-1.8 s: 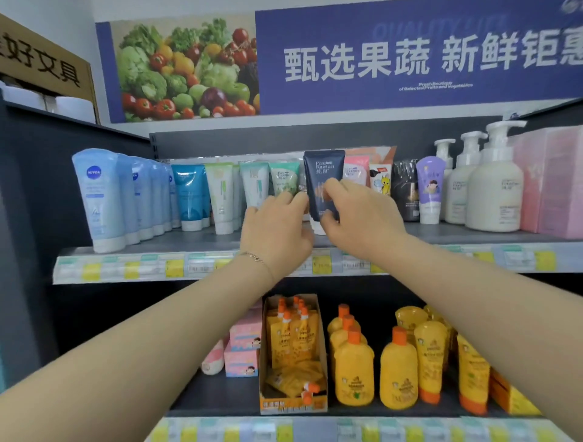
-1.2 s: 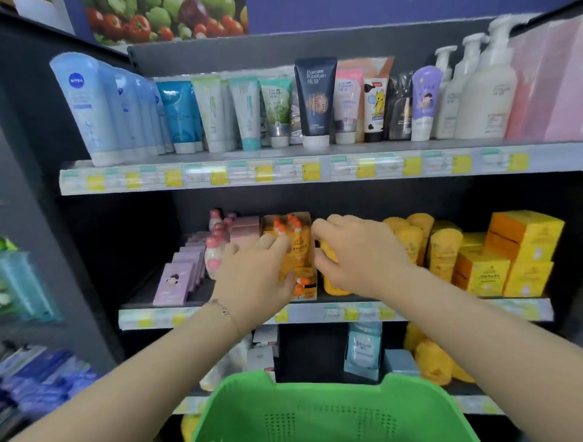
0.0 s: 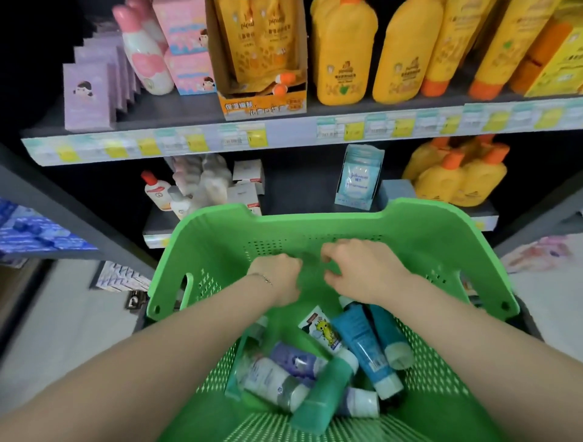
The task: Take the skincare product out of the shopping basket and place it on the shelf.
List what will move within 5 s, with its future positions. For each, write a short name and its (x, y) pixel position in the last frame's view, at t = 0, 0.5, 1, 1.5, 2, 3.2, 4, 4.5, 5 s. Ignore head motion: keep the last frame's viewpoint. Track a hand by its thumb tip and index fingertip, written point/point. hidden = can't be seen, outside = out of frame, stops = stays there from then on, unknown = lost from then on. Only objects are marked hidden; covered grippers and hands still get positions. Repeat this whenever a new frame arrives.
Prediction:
purple cartoon tube with white cap: (299, 362) (299, 362) (299, 362) (311, 335) (309, 288) (318, 41) hidden hidden hidden
left hand: (296, 281)/(294, 268) (276, 364)/(291, 334) (280, 368)/(286, 350) (306, 326)/(305, 320) (308, 282)/(305, 270) (316, 107)/(305, 69) outside unknown
right hand: (323, 263)/(322, 254) (312, 285)/(314, 273) (311, 292)/(313, 276) (317, 289)/(318, 276) (336, 297)/(336, 281) (298, 128)/(299, 76) outside unknown

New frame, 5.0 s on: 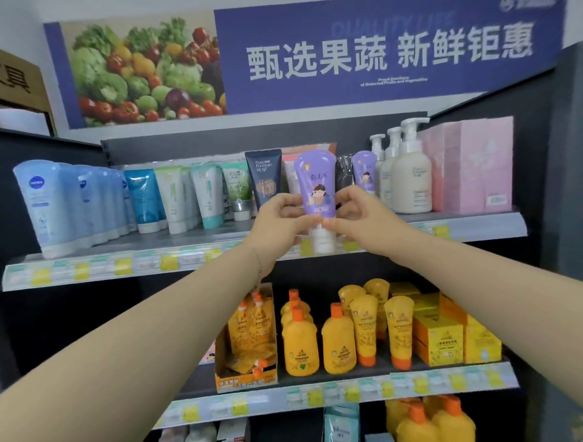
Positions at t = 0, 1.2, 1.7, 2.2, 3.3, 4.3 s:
purple cartoon tube with white cap: (319, 199) (372, 166) (367, 167) (368, 170) stops
left hand: (321, 216)/(310, 201) (375, 180)/(363, 171) (359, 186)/(359, 174) (354, 190)/(357, 183) (340, 200)/(333, 192) (195, 366)/(196, 345)
right hand: (319, 217)/(327, 202) (374, 155)/(367, 167) (358, 164)/(362, 179) (361, 172)/(367, 180) (356, 188)/(356, 178) (206, 355)/(212, 334)

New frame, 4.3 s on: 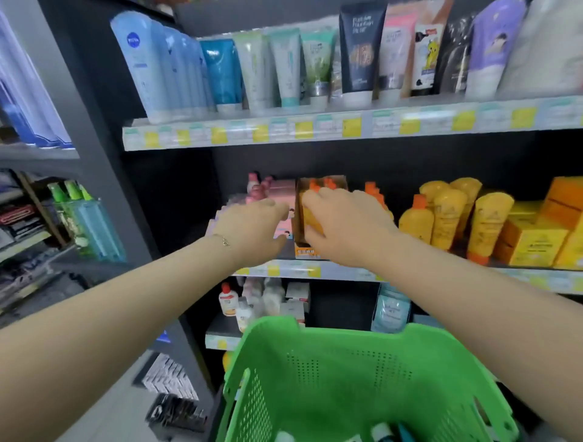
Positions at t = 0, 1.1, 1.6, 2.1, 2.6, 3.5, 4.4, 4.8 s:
green and white Pure Fountain tube: hidden outside outside outside (343, 414) (356, 302) (376, 135) (373, 116)
left hand: (286, 227)/(285, 212) (348, 440)/(347, 421) outside outside (351, 398)/(337, 398) (359, 301)/(338, 259) (374, 173)/(361, 128) (375, 151)/(360, 106)
right hand: (302, 215)/(304, 199) (361, 416)/(363, 390) (360, 424)/(363, 398) (359, 437)/(359, 412) (361, 428)/(349, 385) (355, 313)/(350, 285) (377, 140)/(371, 125) (372, 129)/(377, 99)

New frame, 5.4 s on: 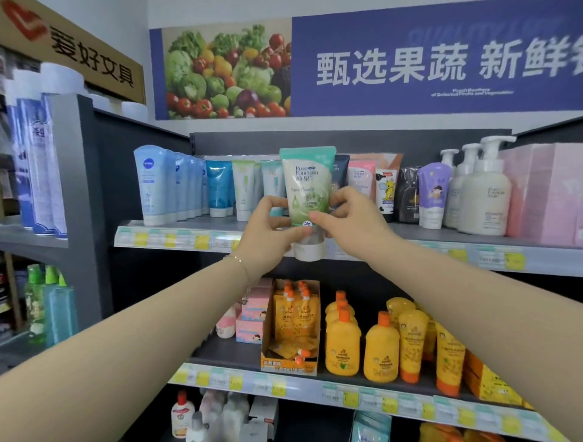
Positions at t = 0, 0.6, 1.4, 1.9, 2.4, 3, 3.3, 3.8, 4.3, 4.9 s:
green and white Pure Fountain tube: (308, 200) (293, 174) (306, 182) (307, 183) (307, 184) (305, 184) (302, 181) (300, 187) stops
left hand: (311, 224)/(294, 205) (283, 191)/(271, 176) (297, 195)/(291, 180) (294, 188)/(298, 185) (297, 195)/(297, 188) (303, 195)/(301, 190) (294, 195)/(299, 193) (278, 195)/(279, 194) (296, 242)/(302, 233) (302, 436)/(306, 409)
right hand: (306, 210)/(323, 201) (288, 176)/(293, 171) (290, 170)/(289, 180) (288, 169)/(290, 180) (285, 171)/(291, 185) (287, 172)/(289, 185) (282, 172)/(289, 185) (280, 192)/(283, 189) (300, 242)/(304, 232) (317, 429)/(318, 408)

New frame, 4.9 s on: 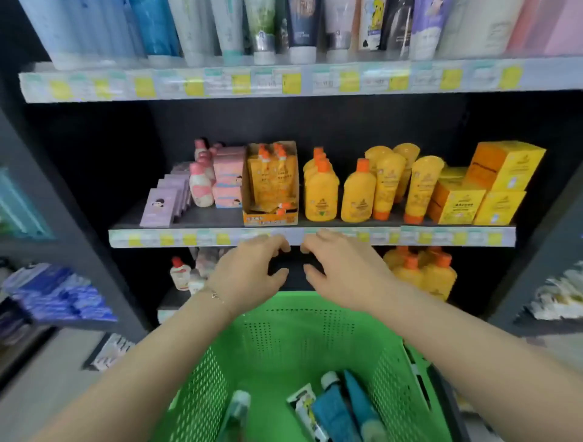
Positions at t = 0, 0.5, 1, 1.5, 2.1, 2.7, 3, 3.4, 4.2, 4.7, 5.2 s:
blue Pure Fountain tube with white cap: (335, 416) (335, 416) (335, 416) (335, 416) (341, 422) (324, 385) (299, 363) (291, 355) (271, 308) (273, 224) (282, 121)
left hand: (288, 265)/(290, 246) (292, 348)/(297, 329) (314, 398)/(313, 376) (324, 415)/(321, 393) (325, 415)/(315, 414) (318, 381)/(318, 358) (297, 353)/(296, 349) (289, 329)/(285, 329) (274, 315)/(264, 286) (274, 240)/(271, 225) (288, 140)/(272, 136)
right hand: (301, 255)/(301, 242) (303, 331)/(304, 320) (318, 361)/(321, 345) (325, 356)/(323, 345) (320, 358)/(322, 346) (324, 352)/(320, 343) (328, 357)/(321, 343) (292, 370)/(297, 340) (284, 304)/(280, 286) (285, 227)/(276, 207) (286, 132)/(296, 117)

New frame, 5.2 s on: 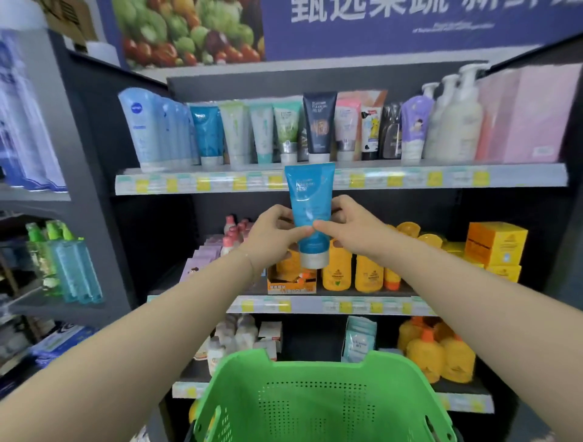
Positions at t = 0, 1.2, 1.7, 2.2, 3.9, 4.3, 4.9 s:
blue Pure Fountain tube with white cap: (312, 213) (217, 146) (192, 118) (195, 118) (200, 128) stops
left hand: (314, 223)/(300, 219) (215, 162)/(204, 152) (192, 133)/(178, 123) (196, 139)/(192, 127) (218, 144)/(202, 140) (216, 145)/(218, 137) (235, 168)/(232, 160)
right hand: (312, 217)/(319, 206) (220, 151)/(232, 144) (196, 121)/(208, 112) (201, 126)/(201, 130) (202, 132)/(207, 140) (217, 134)/(217, 142) (245, 158)/(251, 158)

